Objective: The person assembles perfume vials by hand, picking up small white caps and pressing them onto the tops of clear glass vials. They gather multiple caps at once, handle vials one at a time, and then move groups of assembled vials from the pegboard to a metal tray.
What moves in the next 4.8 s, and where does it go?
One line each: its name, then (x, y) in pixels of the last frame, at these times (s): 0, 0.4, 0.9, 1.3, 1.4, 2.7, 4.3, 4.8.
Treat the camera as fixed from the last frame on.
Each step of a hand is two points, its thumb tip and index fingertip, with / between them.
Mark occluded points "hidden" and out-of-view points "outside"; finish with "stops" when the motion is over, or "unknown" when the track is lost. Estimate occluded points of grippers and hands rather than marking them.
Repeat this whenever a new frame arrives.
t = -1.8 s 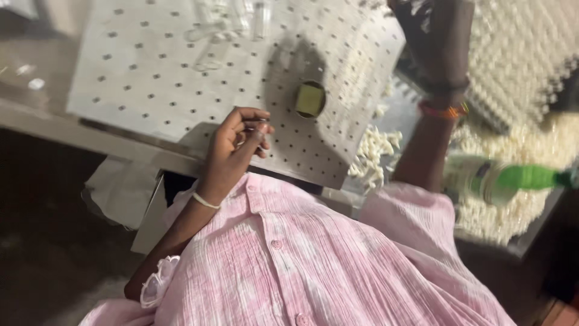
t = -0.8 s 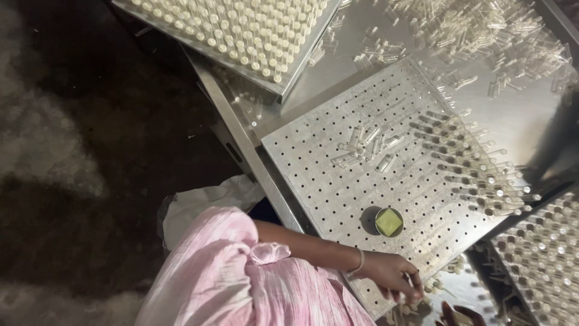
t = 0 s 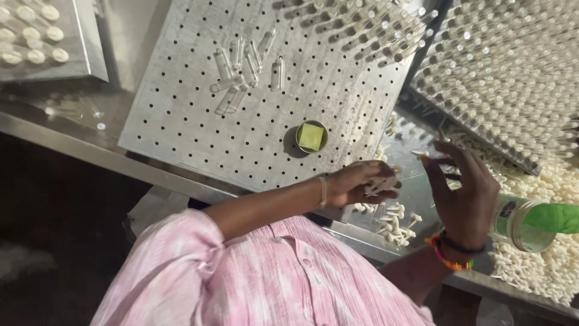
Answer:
bunch of white caps: (378, 185) (273, 158) (243, 142) (244, 144) (248, 147) (245, 144) (229, 139) (244, 139)
clear glass vial: (278, 74) (271, 70) (318, 104) (316, 124) (313, 125) (313, 127) hidden hidden
clear glass vial: (268, 42) (268, 42) (268, 42) (268, 42) (268, 42) (268, 42) (268, 42) (284, 74)
left hand: (386, 169)/(391, 177) (274, 155)/(273, 153) (229, 123)/(252, 120) (236, 122)/(258, 123) (240, 125)/(261, 124) (256, 133)/(266, 127) (216, 120)/(234, 113) (237, 129)/(254, 129)
right hand: (423, 160)/(435, 141) (291, 75)/(275, 56) (303, 108)/(308, 94) (306, 130)/(307, 116) (304, 131)/(304, 117) (302, 134)/(302, 121) unknown

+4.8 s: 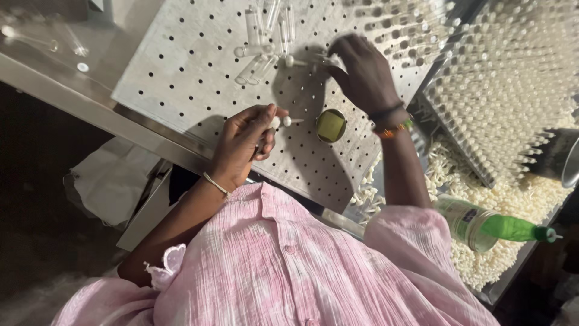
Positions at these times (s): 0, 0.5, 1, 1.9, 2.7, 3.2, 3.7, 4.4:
bunch of white caps: (272, 125) (271, 130) (261, 128) (251, 113) (260, 120) (266, 125) stops
clear glass vial: (326, 62) (333, 123) (302, 120) (266, 128) (278, 143) (312, 128) (310, 122) (303, 118)
left hand: (269, 112)/(283, 115) (287, 127)/(295, 117) (288, 122)/(290, 114) (275, 112)/(276, 107) (288, 116)/(294, 109) (292, 123)/(299, 118) stops
right hand: (325, 66)/(332, 49) (331, 132)/(334, 120) (314, 119)/(313, 109) (303, 103)/(297, 92) (320, 116)/(312, 103) (324, 124)/(318, 108) (320, 128)/(317, 115) (318, 132)/(315, 119)

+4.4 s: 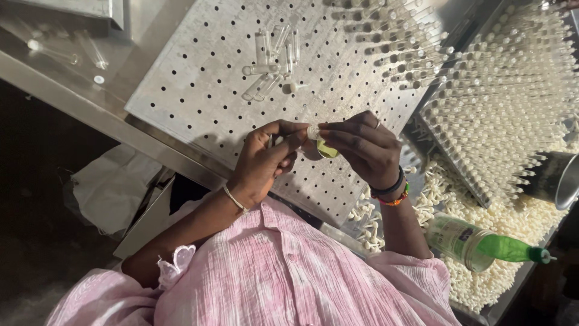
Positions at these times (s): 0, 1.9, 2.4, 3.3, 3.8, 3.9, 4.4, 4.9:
bunch of white caps: (277, 141) (251, 122) (254, 145) (266, 156) (252, 142) (251, 145) (250, 135) (268, 134)
clear glass vial: hidden hidden (332, 88) (310, 145) (301, 128) (300, 131) hidden hidden
left hand: (301, 136)/(306, 133) (252, 125)/(256, 112) (269, 138)/(278, 128) (297, 148)/(301, 141) (280, 136)/(287, 132) (284, 136)/(287, 131) (260, 127)/(260, 122) (268, 126)/(279, 120)
right hand: (327, 148)/(325, 136) outside (333, 93)/(332, 83) (318, 147)/(320, 139) (310, 130)/(306, 122) (302, 132)/(300, 123) outside outside

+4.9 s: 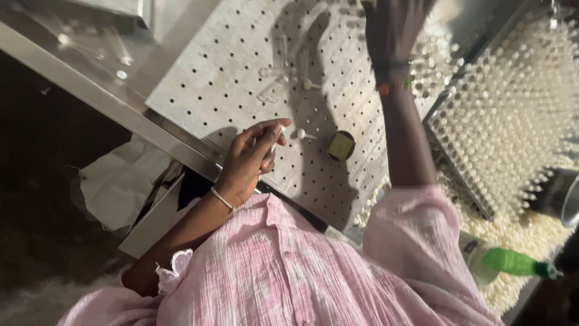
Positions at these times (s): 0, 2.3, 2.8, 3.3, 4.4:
bunch of white caps: (276, 139) (267, 149) (268, 135) hidden (265, 164)
clear glass vial: hidden hidden (335, 134) (328, 146) hidden
left hand: (276, 131)/(287, 125) (285, 153)/(284, 151) (276, 142)/(278, 137) (289, 148)/(296, 143) (271, 146)/(275, 138)
right hand: (371, 4)/(374, 1) (336, 34)/(332, 26) (332, 139)/(335, 128) (330, 151)/(331, 141) (318, 53)/(322, 44)

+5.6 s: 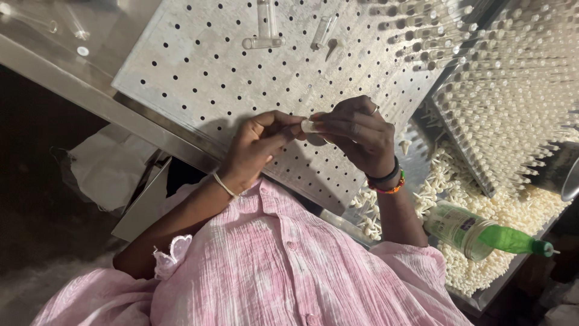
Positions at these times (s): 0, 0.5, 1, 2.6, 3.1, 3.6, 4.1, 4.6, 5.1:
clear glass vial: hidden hidden hidden hidden hidden outside (355, 78) (364, 127) (363, 125)
white stemmed cap: (332, 46) (332, 46) (332, 46) (332, 46) (332, 46) (332, 46) (332, 46) (364, 90) (354, 128)
left hand: (297, 131)/(303, 121) (277, 117)/(271, 94) (280, 121)/(274, 111) (311, 95)/(297, 53) (320, 86)/(327, 76) (307, 97)/(323, 75) (282, 42)/(297, 24) (332, 83)/(332, 69) (313, 121)/(320, 112)

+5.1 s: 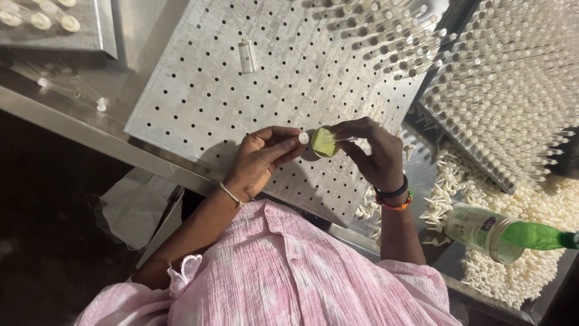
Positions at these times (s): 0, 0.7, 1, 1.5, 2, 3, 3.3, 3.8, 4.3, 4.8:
bunch of clear glass vials: hidden hidden hidden hidden hidden outside outside outside outside (424, 36)
left hand: (291, 142)/(297, 134) (246, 127)/(245, 114) (235, 121)/(234, 114) (292, 111)/(295, 93) outside outside outside outside outside (401, 137)/(424, 101)
right hand: (334, 143)/(337, 134) outside outside (403, 119)/(411, 108) (442, 95)/(456, 76) outside outside outside (351, 15)/outside (439, 138)/(450, 134)

